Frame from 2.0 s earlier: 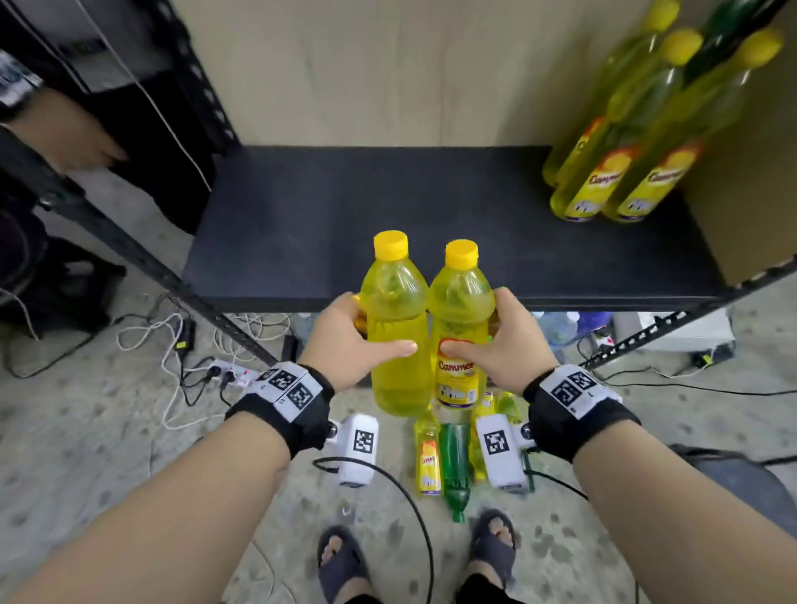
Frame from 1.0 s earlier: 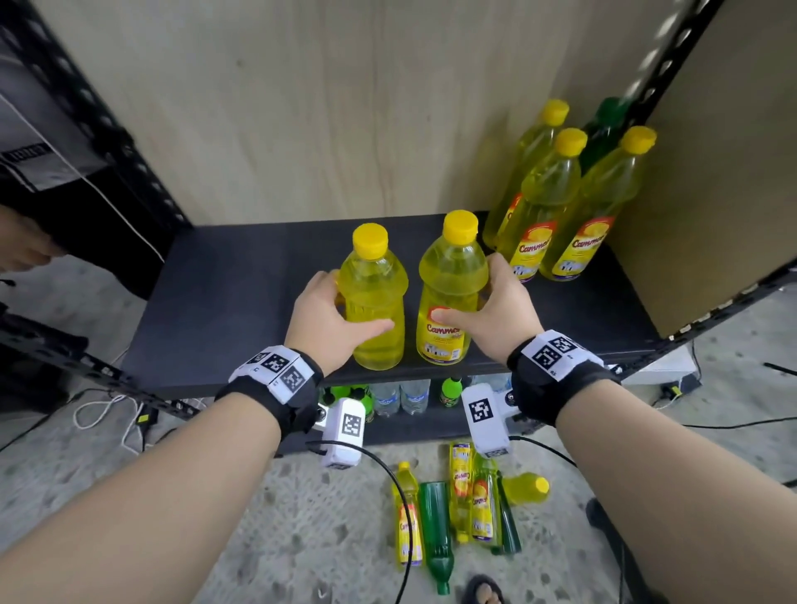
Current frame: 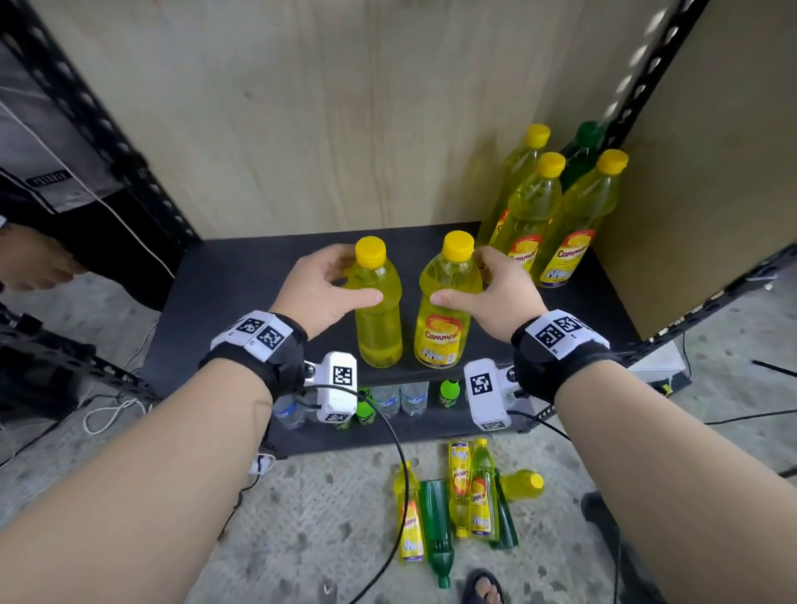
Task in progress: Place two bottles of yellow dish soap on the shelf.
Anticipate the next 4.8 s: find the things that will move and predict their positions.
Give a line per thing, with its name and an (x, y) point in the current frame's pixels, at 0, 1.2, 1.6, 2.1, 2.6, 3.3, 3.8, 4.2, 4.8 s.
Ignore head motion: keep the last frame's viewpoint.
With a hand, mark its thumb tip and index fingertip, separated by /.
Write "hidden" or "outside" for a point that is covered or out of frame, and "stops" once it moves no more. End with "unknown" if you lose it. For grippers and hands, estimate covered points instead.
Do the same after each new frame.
yellow dish soap bottle: (376, 306) (378, 301) (383, 298) (380, 302) (381, 300) (386, 300) (437, 288) (532, 256) (548, 253)
yellow dish soap bottle: (447, 303) (449, 299) (453, 296) (452, 296) (496, 289) (598, 257) (599, 254) (608, 250) (604, 248)
left hand: (379, 298)/(372, 260) (387, 288)/(365, 259) (389, 288)/(380, 261) (392, 291)/(372, 264) (392, 289)/(373, 260) (397, 294)/(373, 262) (452, 282)/(429, 245) (557, 248)/(523, 212) (569, 249)/(528, 208)
right hand: (432, 292)/(457, 264) (435, 291)/(460, 258) (448, 288)/(465, 250) (423, 275)/(475, 248) (479, 261)/(527, 250) (588, 229)/(631, 221) (584, 234)/(634, 211) (598, 246)/(630, 231) (592, 246)/(621, 220)

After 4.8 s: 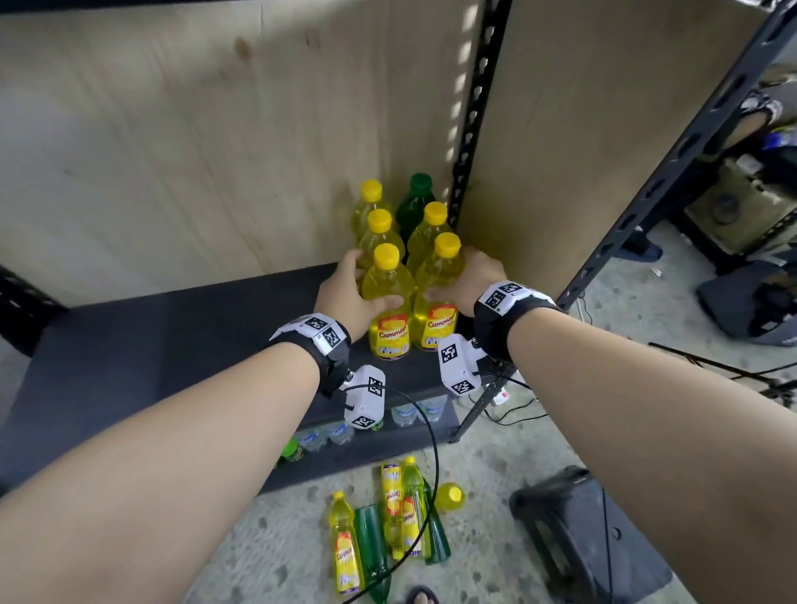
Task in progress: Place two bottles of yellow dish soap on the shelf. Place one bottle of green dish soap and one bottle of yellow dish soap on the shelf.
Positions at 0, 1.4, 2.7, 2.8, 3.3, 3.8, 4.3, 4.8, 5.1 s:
green dish soap bottle: (371, 550) (371, 550) (362, 551) (361, 552) (350, 536) (319, 566) (297, 583) (284, 589) (267, 594)
yellow dish soap bottle: (345, 543) (345, 543) (345, 543) (345, 543) (345, 543) (345, 543) (339, 542) (341, 545) (325, 554)
left hand: (403, 299)/(369, 260) (333, 570)/(325, 570) (357, 580)/(360, 541) (359, 578)/(363, 541) (346, 528)/(345, 520) (310, 537)/(311, 535) (288, 548)/(291, 549) (275, 556)/(277, 556) (256, 556)/(260, 553)
right hand: (423, 293)/(453, 264) (365, 568)/(377, 566) (359, 550)/(364, 562) (360, 546)/(368, 549) (361, 519)/(358, 526) (325, 540)/(324, 531) (330, 538)/(354, 516) (331, 544)/(358, 511) (310, 553)/(343, 509)

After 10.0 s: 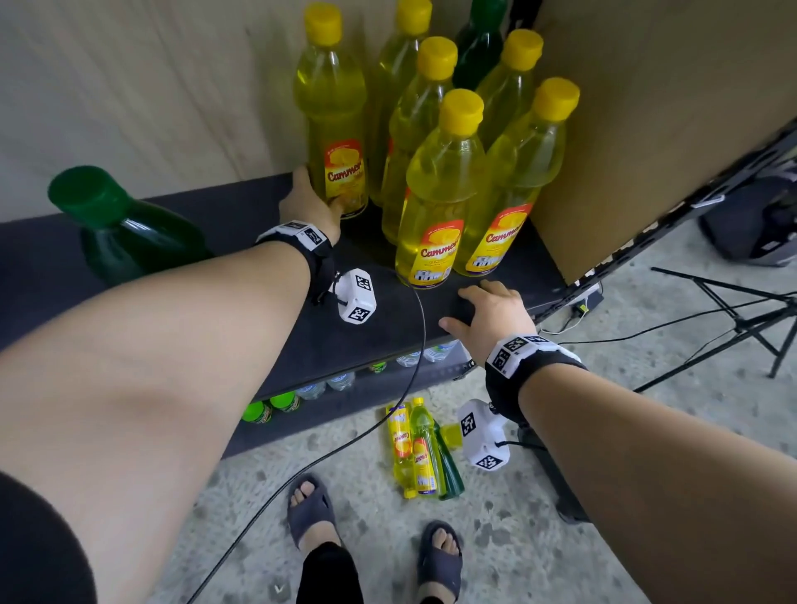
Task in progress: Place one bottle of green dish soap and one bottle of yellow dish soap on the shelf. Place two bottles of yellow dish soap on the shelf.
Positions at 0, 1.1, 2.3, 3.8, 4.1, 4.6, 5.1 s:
green dish soap bottle: (143, 239) (143, 239) (328, 170) (351, 169) stops
yellow dish soap bottle: (334, 115) (321, 99) stops
left hand: (342, 197)/(316, 180) (238, 346)/(219, 355) (345, 250)/(307, 220) (406, 427)/(394, 398) (394, 493)/(381, 476) (397, 470)/(383, 463) (404, 440)/(390, 430)
right hand: (443, 318)/(463, 287) (420, 332)/(418, 306) (411, 337)/(421, 305) (478, 432)/(482, 401) (472, 491)/(479, 472) (439, 471)/(450, 465) (416, 449)/(437, 435)

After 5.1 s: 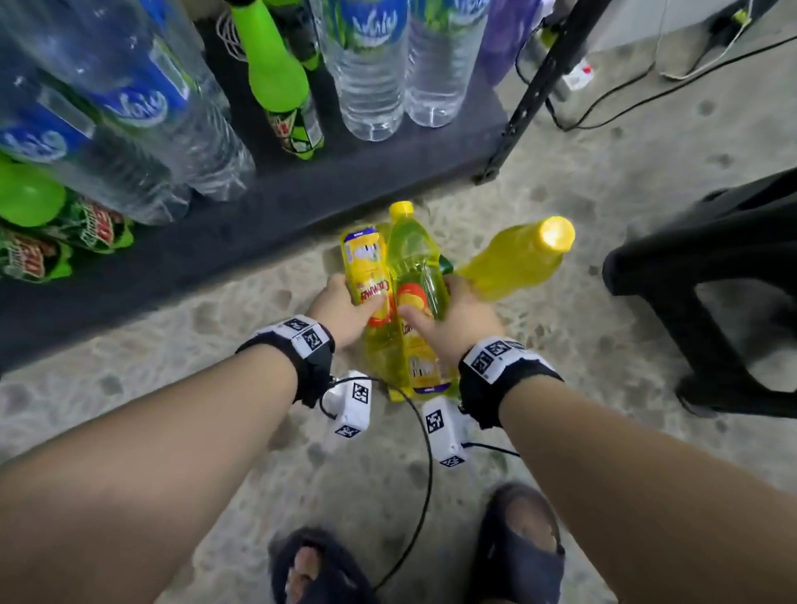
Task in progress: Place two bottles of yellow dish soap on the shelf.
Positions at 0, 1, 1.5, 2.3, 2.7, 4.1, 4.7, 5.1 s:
yellow dish soap bottle: (372, 303) (292, 335) hidden hidden hidden hidden hidden hidden
yellow dish soap bottle: (418, 299) (434, 320) hidden hidden hidden hidden hidden hidden
left hand: (381, 294)/(354, 282) (323, 327)/(292, 318) unknown
right hand: (405, 304)/(448, 279) (408, 342)/(452, 306) unknown

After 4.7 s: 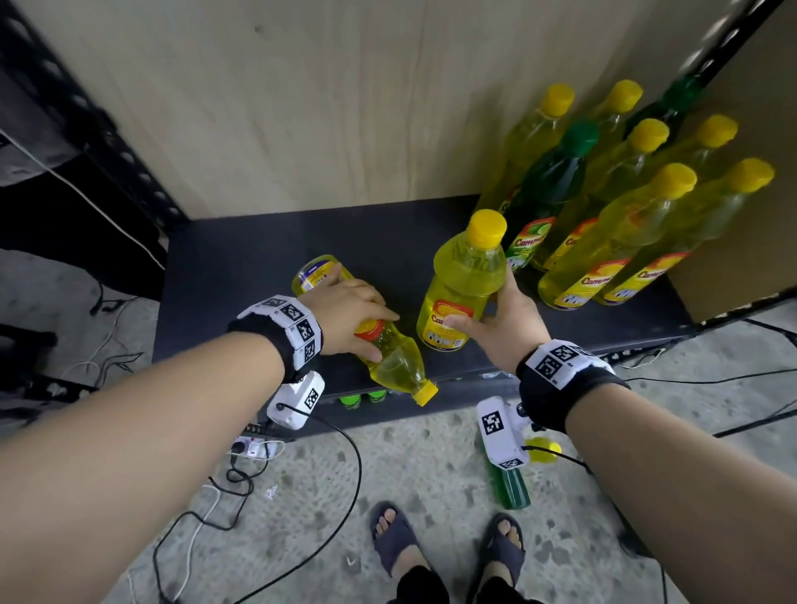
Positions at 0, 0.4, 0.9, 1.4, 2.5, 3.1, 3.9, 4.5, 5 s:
yellow dish soap bottle: (364, 326) (340, 331) (340, 342) (349, 288) (370, 313) (369, 313) (368, 314) (374, 301) (426, 236)
yellow dish soap bottle: (462, 284) (463, 281) (463, 281) (463, 279) (463, 279) (473, 278) (552, 248) stops
left hand: (384, 353)/(398, 313) (375, 348)/(363, 300) (373, 355)/(354, 315) (359, 312)/(331, 273) (397, 335)/(373, 289) (389, 349)/(370, 307) (387, 349)/(371, 307) (401, 334)/(373, 292) (446, 270)/(416, 228)
right hand: (444, 317)/(472, 270) (442, 314)/(472, 269) (447, 314)/(472, 269) (445, 312)/(469, 268) (442, 299)/(459, 256) (452, 295)/(487, 268) (528, 262)/(584, 254) (520, 315)/(563, 306) (515, 342)/(567, 337)

